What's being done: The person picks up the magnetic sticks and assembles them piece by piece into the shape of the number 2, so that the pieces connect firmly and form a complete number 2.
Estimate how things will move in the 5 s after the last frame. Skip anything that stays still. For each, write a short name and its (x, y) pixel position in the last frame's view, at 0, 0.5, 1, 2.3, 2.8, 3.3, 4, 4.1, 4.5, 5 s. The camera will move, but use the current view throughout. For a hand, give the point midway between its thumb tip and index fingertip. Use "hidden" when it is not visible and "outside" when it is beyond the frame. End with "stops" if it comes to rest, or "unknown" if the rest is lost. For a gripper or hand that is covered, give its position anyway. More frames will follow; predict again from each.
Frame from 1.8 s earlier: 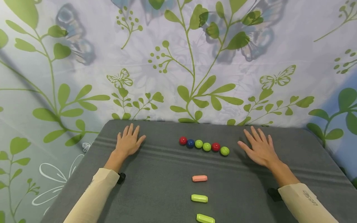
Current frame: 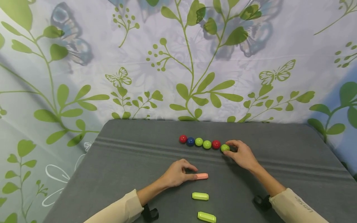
pink magnetic stick: (201, 176) (201, 176) (201, 176) (200, 173) (203, 163) (207, 164) stops
green magnetic ball: (225, 149) (225, 149) (224, 151) (218, 165) stops
left hand: (200, 176) (201, 179) (201, 178) (200, 176) (203, 165) (208, 166) (207, 164) (206, 163) (192, 145) (184, 138)
right hand: (228, 148) (229, 148) (228, 151) (221, 164) stops

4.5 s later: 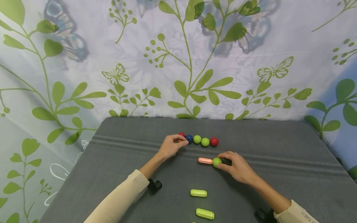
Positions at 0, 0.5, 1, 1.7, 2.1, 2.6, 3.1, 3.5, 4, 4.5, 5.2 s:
red magnetic ball: (182, 135) (182, 135) (181, 136) (184, 147) (190, 160) (193, 162) stops
left hand: (190, 143) (183, 135) (183, 137) (186, 148) (193, 161) (196, 163) stops

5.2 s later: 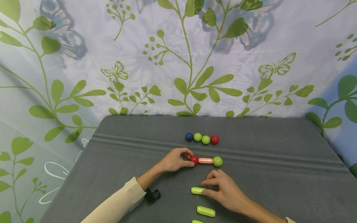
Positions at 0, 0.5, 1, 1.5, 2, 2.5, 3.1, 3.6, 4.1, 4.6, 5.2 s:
lime green magnetic stick: (199, 191) (200, 191) (200, 189) (219, 175) (227, 169) (226, 170) (223, 172) (222, 173) (220, 173) (220, 174) (219, 177)
right hand: (203, 191) (205, 193) (206, 191) (224, 179) (233, 175) (230, 176) (225, 175) (222, 177) stops

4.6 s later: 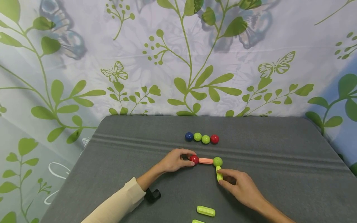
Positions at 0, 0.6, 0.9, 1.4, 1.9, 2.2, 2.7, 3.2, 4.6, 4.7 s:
red magnetic ball: (215, 139) (215, 139) (215, 139) (215, 139) (215, 139) (215, 139) (216, 140) (220, 169) (220, 189) (220, 189)
right hand: (220, 178) (221, 175) (223, 160) (221, 141) (218, 139) (219, 139) (220, 141) (223, 169) (221, 191) (221, 191)

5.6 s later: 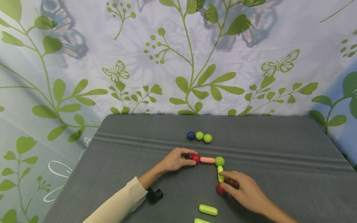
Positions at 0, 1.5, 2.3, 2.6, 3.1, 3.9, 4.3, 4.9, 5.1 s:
lime green magnetic stick: (208, 210) (208, 210) (208, 210) (208, 210) (208, 210) (209, 210) (207, 204) (211, 187) (210, 187)
left hand: (200, 160) (199, 159) (199, 159) (199, 158) (202, 180) (209, 212) (207, 204) (210, 188) (210, 188)
right hand: (220, 180) (220, 182) (224, 189) stops

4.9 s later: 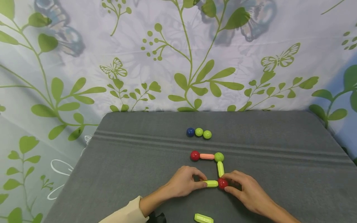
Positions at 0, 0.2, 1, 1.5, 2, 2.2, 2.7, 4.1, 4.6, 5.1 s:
blue magnetic ball: (191, 132) (191, 132) (191, 132) (191, 132) (191, 132) (191, 132) (191, 132) (180, 137) (189, 170) (194, 183)
left hand: (210, 185) (209, 185) (208, 187) (207, 185) (192, 143) (189, 132) (192, 131) (184, 137) (191, 172) (197, 185)

